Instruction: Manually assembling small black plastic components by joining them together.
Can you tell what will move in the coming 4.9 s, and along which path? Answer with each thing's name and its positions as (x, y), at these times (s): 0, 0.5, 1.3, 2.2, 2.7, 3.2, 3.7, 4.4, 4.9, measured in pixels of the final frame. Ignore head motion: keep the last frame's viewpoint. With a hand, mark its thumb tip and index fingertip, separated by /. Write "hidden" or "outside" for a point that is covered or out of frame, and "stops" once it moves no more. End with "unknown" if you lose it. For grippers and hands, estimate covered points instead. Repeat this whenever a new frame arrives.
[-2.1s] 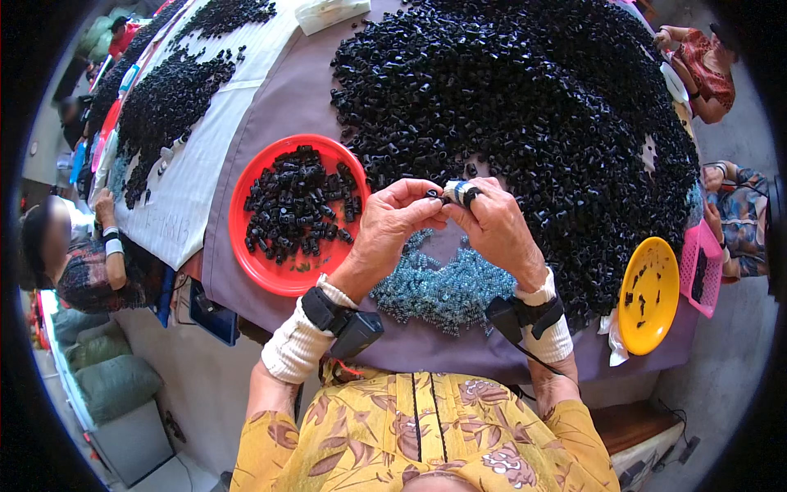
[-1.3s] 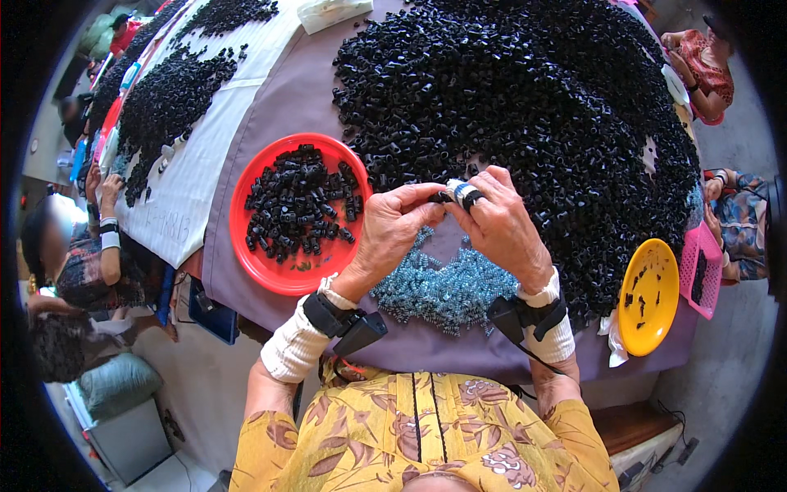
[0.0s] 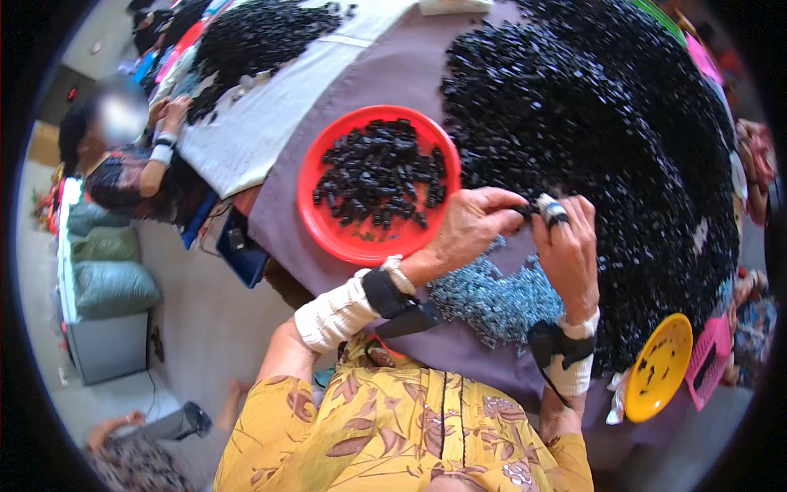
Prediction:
left hand: (515, 216)/(523, 204) (511, 216)/(518, 202) (509, 220)/(521, 206) (510, 222)/(519, 211) (512, 213)/(521, 220) (510, 213)/(521, 223) (511, 217)/(522, 226) (472, 172)/(488, 180) (403, 154)/(418, 170)
right hand: (539, 217)/(544, 208) (527, 222)/(535, 213) (531, 229)/(536, 220) (530, 226)/(534, 224) (517, 226)/(532, 220) (509, 230)/(528, 225) (510, 231)/(528, 228) (562, 214)/(576, 204) (561, 226)/(565, 228)

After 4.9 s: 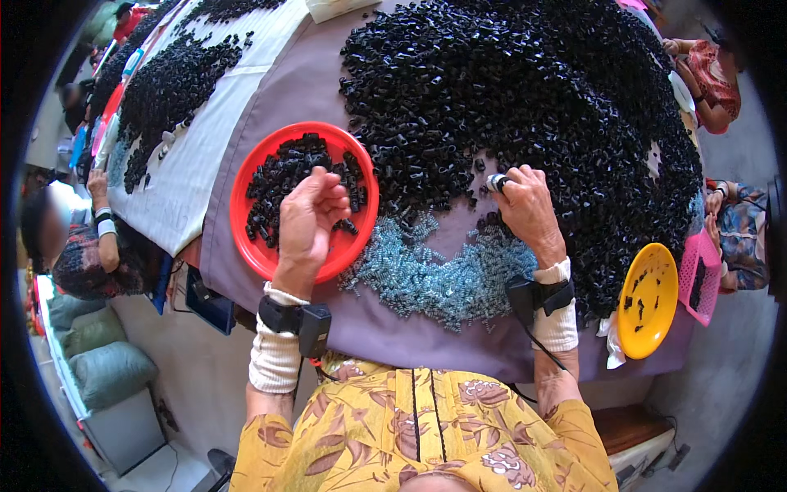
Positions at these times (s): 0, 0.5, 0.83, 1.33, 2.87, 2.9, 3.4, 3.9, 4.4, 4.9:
small black plastic component: hidden hidden hidden hidden hidden hidden hidden (463, 195) (428, 183) (410, 179)
left hand: (312, 168)/(332, 179) (413, 165)/(423, 175) unknown
right hand: (497, 192)/(502, 192) (475, 208)/(481, 204) (475, 208)/(483, 204) (501, 190)/(506, 191) (473, 190)/(478, 193) (482, 181)/(486, 185) (483, 169)/(489, 165) (454, 202)/(461, 186) (485, 201)/(493, 201) (440, 252)/(452, 247)

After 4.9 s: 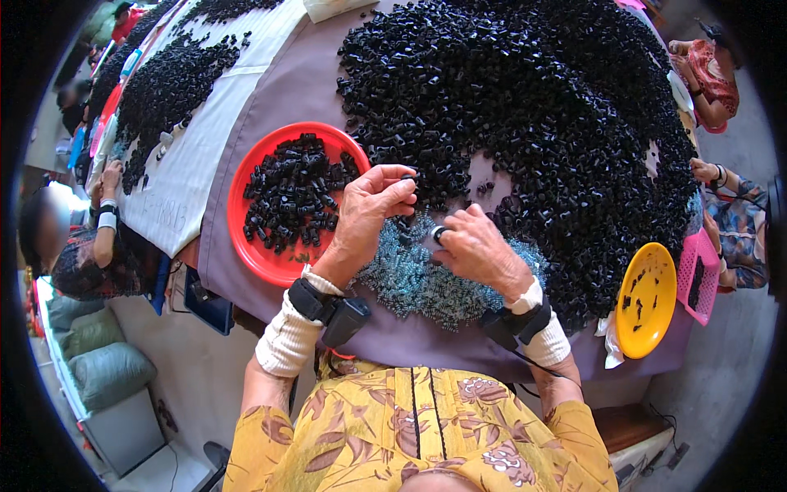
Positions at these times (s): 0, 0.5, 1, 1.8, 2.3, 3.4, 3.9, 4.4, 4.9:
small black plastic component: (408, 180) (413, 183) (420, 191) (438, 206) (450, 201) hidden (411, 184) (416, 190) (424, 195)
left hand: (406, 182)/(410, 172) (407, 184)/(410, 177) (409, 187)/(416, 182) (435, 207)/(439, 196) (446, 215)/(454, 201) unknown
right hand: (439, 252)/(451, 247) (472, 208)/(480, 211) (455, 222)/(462, 217) (450, 206)/(456, 200) (455, 208)/(451, 187) (480, 202)/(489, 203) (496, 195)/(503, 195) (488, 192)/(492, 195) (476, 203)/(489, 206)

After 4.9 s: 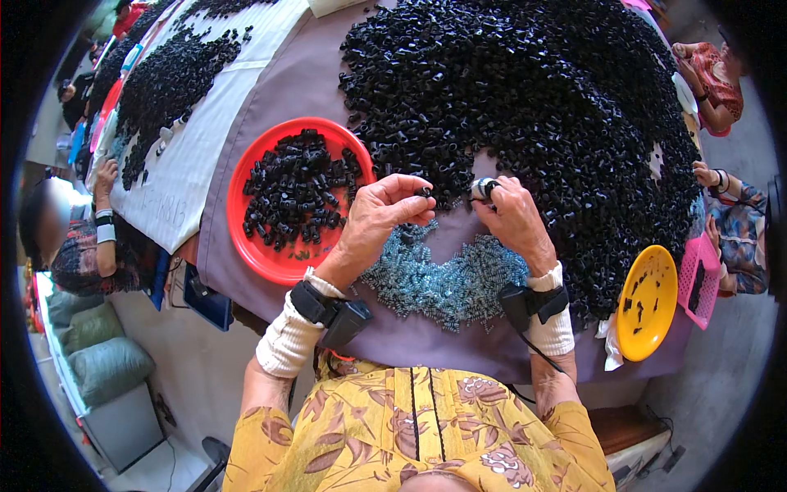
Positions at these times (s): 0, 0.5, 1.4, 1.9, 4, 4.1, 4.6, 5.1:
small black plastic component: (425, 193) (428, 193) (440, 193) (438, 193) (444, 199) (444, 199) (453, 189) (449, 193)
left hand: (421, 198)/(425, 185) (426, 198)/(431, 185) (435, 198)/(445, 189) (432, 197)/(440, 186) (438, 207)/(446, 190) (438, 207)/(446, 190) (446, 198)/(453, 182) (442, 202)/(451, 186)
right hand: (478, 202)/(491, 205) (468, 211)/(472, 203) (450, 212)/(460, 197) (453, 207)/(462, 199) (458, 209)/(463, 201) (457, 210)/(463, 200) (463, 196)/(469, 183) (463, 205)/(469, 195)

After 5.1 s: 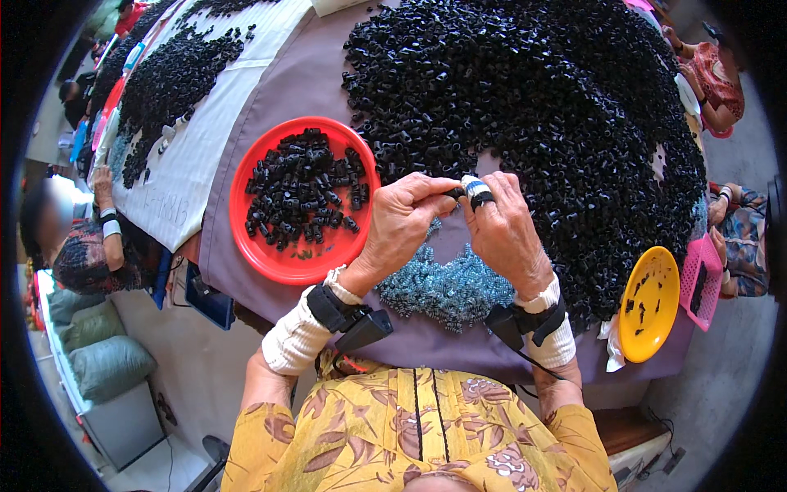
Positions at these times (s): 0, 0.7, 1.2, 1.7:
left hand: (446, 202)/(456, 186) (445, 191)/(457, 193) (439, 194)/(451, 208) (350, 171)/(361, 177)
right hand: (468, 205)/(473, 195) (452, 204)/(468, 195) (448, 212)/(463, 205) (444, 218)/(465, 176)

